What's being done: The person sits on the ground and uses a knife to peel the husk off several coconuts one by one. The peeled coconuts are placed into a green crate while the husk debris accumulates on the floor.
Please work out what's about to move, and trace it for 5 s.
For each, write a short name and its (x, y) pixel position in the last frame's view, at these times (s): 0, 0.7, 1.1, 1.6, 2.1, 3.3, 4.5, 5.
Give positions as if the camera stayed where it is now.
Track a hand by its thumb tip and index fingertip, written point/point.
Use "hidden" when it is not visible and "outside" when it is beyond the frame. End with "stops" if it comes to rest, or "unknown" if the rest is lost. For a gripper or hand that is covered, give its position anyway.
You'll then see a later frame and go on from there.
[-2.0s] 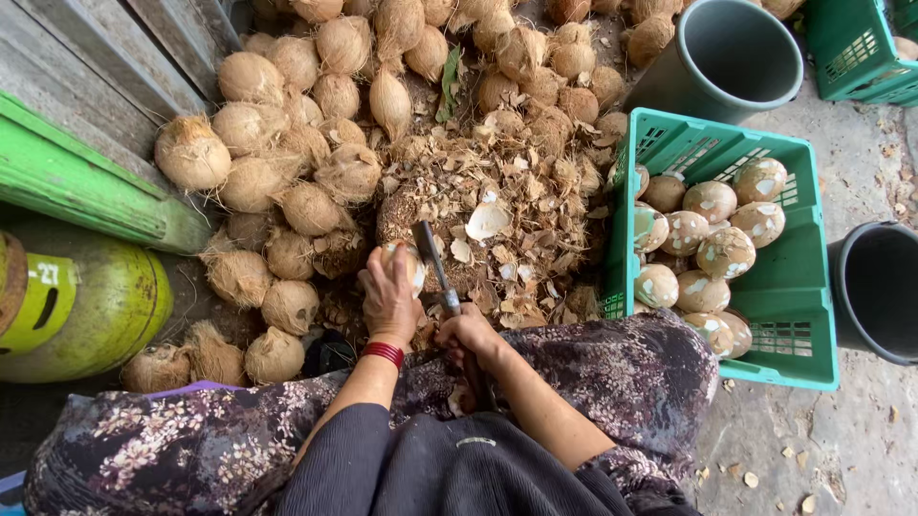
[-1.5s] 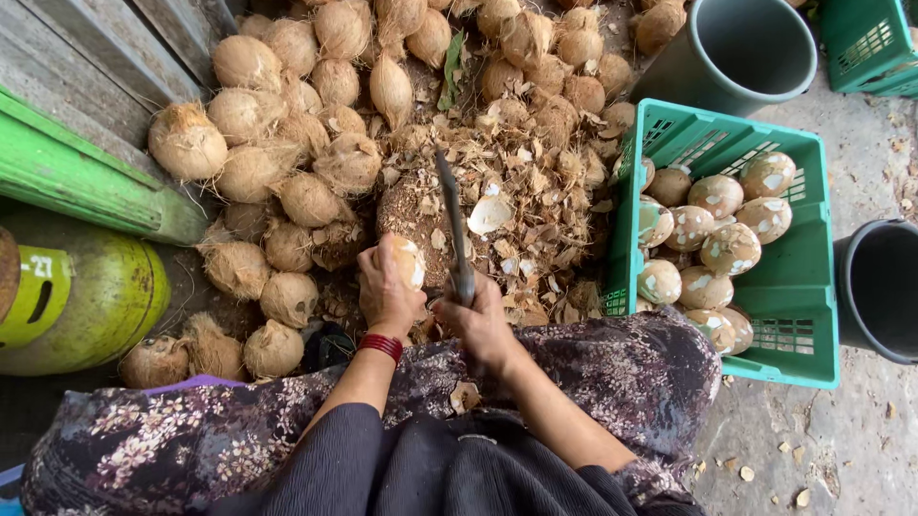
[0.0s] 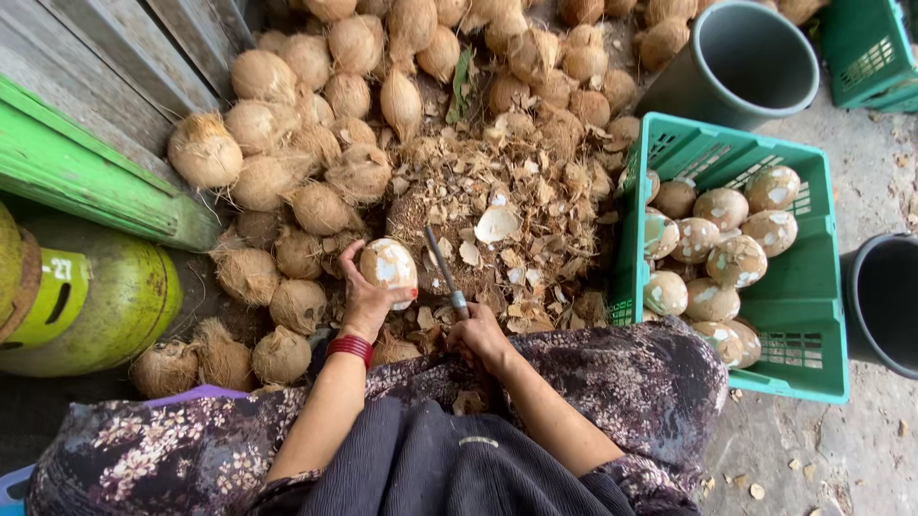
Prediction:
cleaver knife: (448, 277) (436, 274) (452, 271) (453, 277) (407, 277) (444, 275) (419, 280) (427, 271)
pale peeled coconut: (389, 268) (411, 272) (387, 280) (346, 248) (394, 273) (628, 255) (694, 260) (694, 260)
left hand: (420, 293)/(371, 239) (429, 302)/(402, 240) (408, 297)/(379, 245) (308, 247)/(355, 222) (376, 247)/(367, 244) (619, 256)/(623, 242) (326, 326)/(276, 293) (313, 358)/(258, 339)
right hand: (452, 334)/(455, 327) (441, 332)/(436, 309) (452, 324)/(454, 321) (452, 330)/(456, 323) (432, 338)/(430, 333) (446, 322)/(448, 319) (428, 341)/(434, 333) (431, 327)/(435, 321)

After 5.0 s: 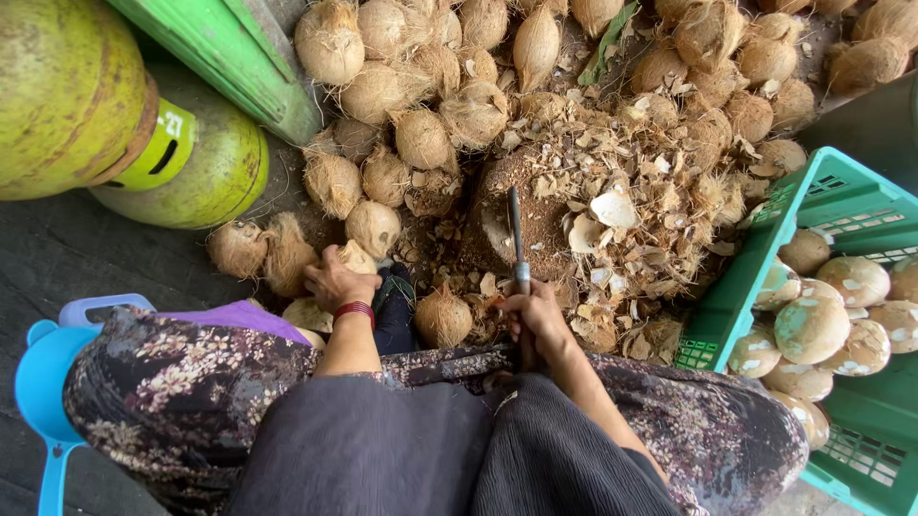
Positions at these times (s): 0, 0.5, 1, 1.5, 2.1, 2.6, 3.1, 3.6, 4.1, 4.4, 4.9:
cleaver knife: (519, 247) (528, 254) (503, 252) (509, 249) (567, 250) (528, 283) (541, 271) (820, 240) (556, 225) (529, 252) (587, 224)
light brown husked coconut: (349, 267) (417, 242) (453, 183) stops
brown coconut: (290, 261) (290, 261) (290, 261) (312, 239) (501, 226) (502, 242) (512, 226) (507, 235) (499, 221) (489, 215) (471, 218)
left hand: (377, 286)/(334, 250) (434, 235)/(391, 227) (352, 248)/(307, 221) (334, 252)/(282, 251) (496, 255)/(488, 190) (513, 256)/(500, 181) (494, 259)/(516, 195) (477, 230)/(502, 191) (496, 256)/(489, 188) (500, 241)/(470, 176) (474, 199)/(444, 201)
right hand: (502, 303)/(508, 298) (513, 310)/(518, 306) (489, 311)/(496, 307) (491, 306)/(499, 303) (529, 300)/(533, 302) (499, 319)/(503, 313) (503, 323)/(508, 319) (599, 294)/(607, 292) (529, 291)/(531, 290) (504, 312)/(512, 304) (555, 296)/(559, 292)

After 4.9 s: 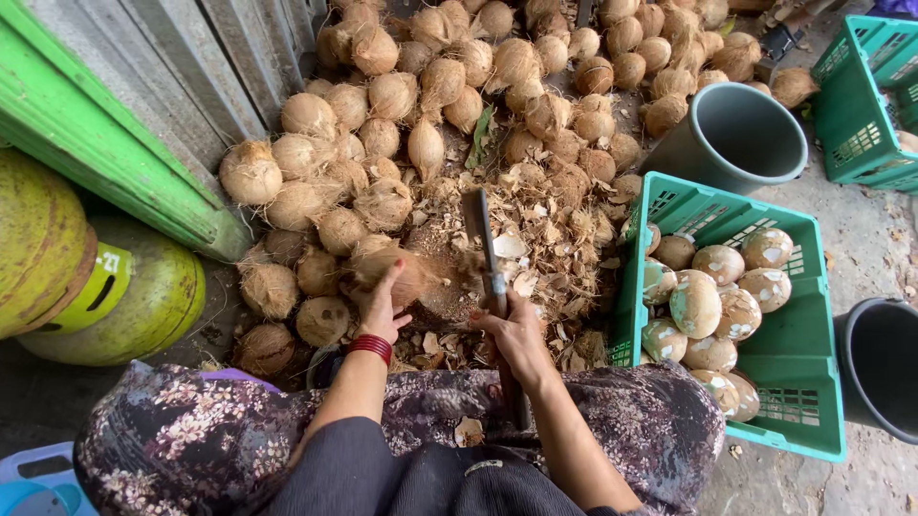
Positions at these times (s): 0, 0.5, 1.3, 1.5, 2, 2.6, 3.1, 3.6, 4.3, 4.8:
cleaver knife: (489, 254) (443, 281) (472, 265) (552, 224) (483, 242) (473, 285) (456, 298) (464, 285) (457, 281) (457, 281)
brown coconut: (394, 275) (407, 277) (426, 271) (425, 274) (420, 267) (396, 273) (400, 276) (416, 272) stops
left hand: (395, 260)/(372, 271) (397, 259)/(374, 274) (425, 307)/(416, 249) (427, 309)/(412, 250) (427, 306)/(414, 249) (404, 305)/(394, 239) (430, 291)/(392, 237) (430, 306)/(411, 248) (429, 311)/(425, 255) (427, 312)/(426, 257)
right hand: (482, 321)/(484, 316) (437, 344)/(442, 342) (467, 339)/(473, 332) (485, 322)/(499, 324) (467, 328)/(477, 330) (479, 335)/(481, 328) (458, 361)/(464, 354) (459, 356)/(468, 349) (448, 349)/(455, 344) (456, 354)/(460, 346)

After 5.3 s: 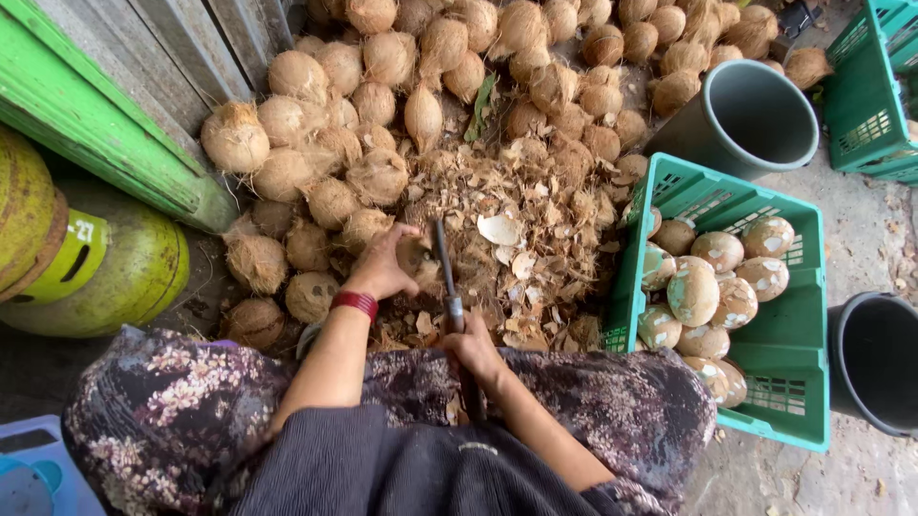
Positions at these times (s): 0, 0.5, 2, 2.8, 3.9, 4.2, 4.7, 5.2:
cleaver knife: (448, 277) (449, 282) (439, 277) (450, 285) (463, 283) (476, 274) (466, 270) (450, 284)
left hand: (422, 299)/(423, 242) (427, 295)/(410, 236) (423, 295)/(404, 239) (420, 298)/(404, 240) (436, 288)/(415, 234) (432, 292)/(415, 238) (430, 295)/(413, 239) (422, 300)/(405, 239)
right hand: (440, 348)/(447, 344) (436, 346)/(441, 338) (430, 341)/(440, 333) (441, 350)/(449, 345) (449, 340)/(449, 318) (451, 327)/(461, 329) (451, 330)/(457, 330) (445, 334)/(452, 334)

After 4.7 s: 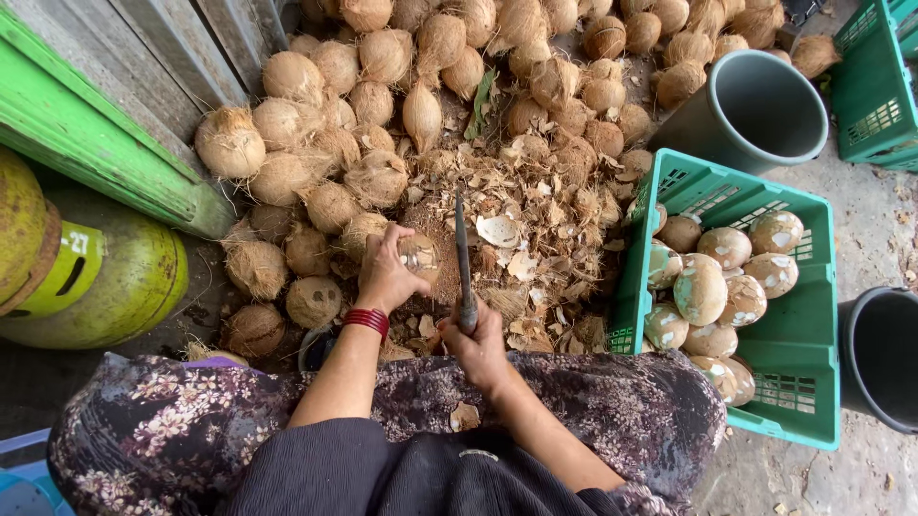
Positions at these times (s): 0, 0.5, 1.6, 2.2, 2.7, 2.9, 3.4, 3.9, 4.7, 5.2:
cleaver knife: (465, 267) (448, 280) (444, 268) (441, 273) (434, 271) (438, 264) (437, 262) (445, 277) (429, 277) (445, 283)
left hand: (429, 291)/(411, 235) (420, 297)/(402, 235) (417, 288)/(398, 227) (422, 294)/(394, 233) (435, 286)/(405, 222) (433, 286)/(408, 226) (414, 295)/(401, 232) (423, 298)/(400, 235) (412, 300)/(397, 231) (426, 298)/(390, 237)
right hand: (450, 327)/(456, 328) (444, 331)/(451, 331) (445, 331)/(450, 326) (440, 339)/(447, 332) (434, 337)/(440, 327) (440, 326)/(439, 316) (441, 326)/(448, 322) (445, 336)/(450, 328) (437, 329)/(436, 329) (443, 343)/(445, 339)

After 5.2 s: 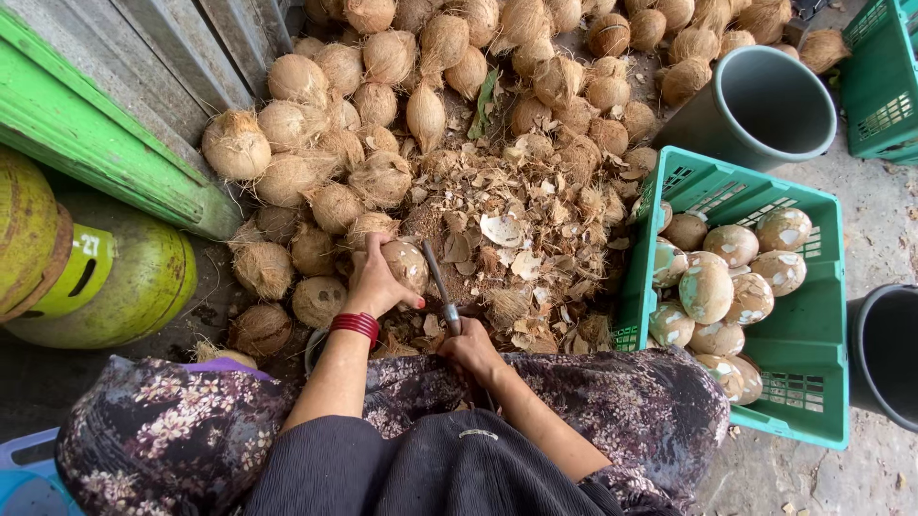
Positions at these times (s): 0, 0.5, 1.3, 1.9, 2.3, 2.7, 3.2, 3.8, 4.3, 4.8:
cleaver knife: (442, 288) (434, 279) (443, 286) (452, 276) (446, 278) (452, 277) (434, 278) (444, 278) (457, 273) (436, 288)
right hand: (441, 348)/(443, 344) (446, 336)/(438, 326) (453, 337)/(455, 334) (454, 340)/(458, 333) (453, 343)/(453, 334) (450, 341)/(457, 331) (444, 352)/(436, 321) (440, 338)/(446, 332) (453, 339)/(458, 331) (439, 350)/(447, 337)

